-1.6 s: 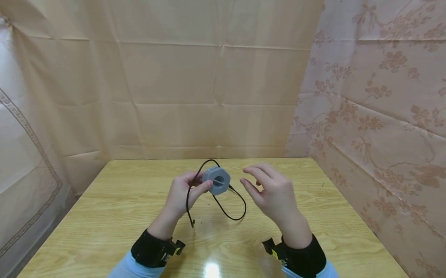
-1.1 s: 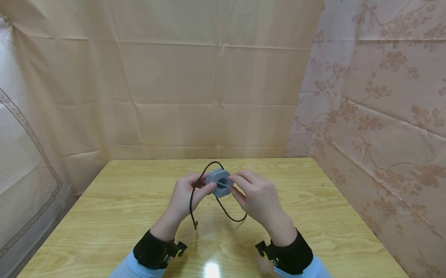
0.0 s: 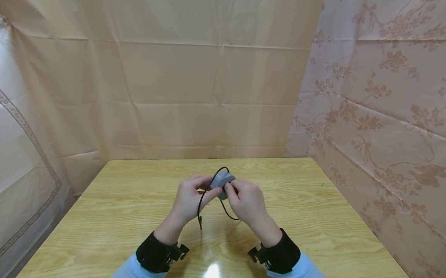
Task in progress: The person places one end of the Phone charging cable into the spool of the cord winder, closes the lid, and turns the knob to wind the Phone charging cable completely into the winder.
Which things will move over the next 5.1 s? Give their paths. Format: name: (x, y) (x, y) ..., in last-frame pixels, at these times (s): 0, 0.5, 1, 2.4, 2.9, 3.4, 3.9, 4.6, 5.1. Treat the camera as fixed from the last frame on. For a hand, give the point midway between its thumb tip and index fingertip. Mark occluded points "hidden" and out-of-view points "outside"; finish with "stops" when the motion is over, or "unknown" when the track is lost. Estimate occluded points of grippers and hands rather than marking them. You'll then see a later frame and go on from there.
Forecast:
gray hexagonal cord winder: (222, 185) (223, 180) (222, 178) (214, 176) (215, 178) (216, 181) (218, 183) (219, 180) (220, 179)
black charging cable: (222, 204) (221, 200) (220, 199) (213, 197) (213, 198) (214, 200) (216, 203) (215, 201) (216, 199)
left hand: (221, 185) (220, 182) (219, 181) (211, 177) (211, 178) (214, 181) (216, 183) stops
right hand: (229, 191) (228, 185) (227, 184) (239, 172) (234, 177) (224, 187) (222, 190) (221, 184) (222, 181)

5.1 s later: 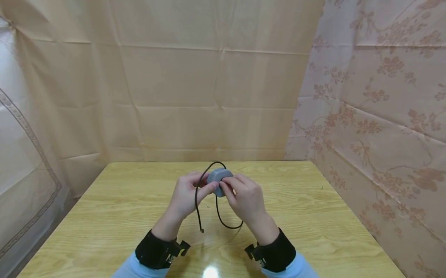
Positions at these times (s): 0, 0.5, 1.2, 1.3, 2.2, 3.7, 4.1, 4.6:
right hand: (222, 184) (224, 179) (226, 176) (226, 176) (232, 176) (225, 189) (228, 189) (228, 184)

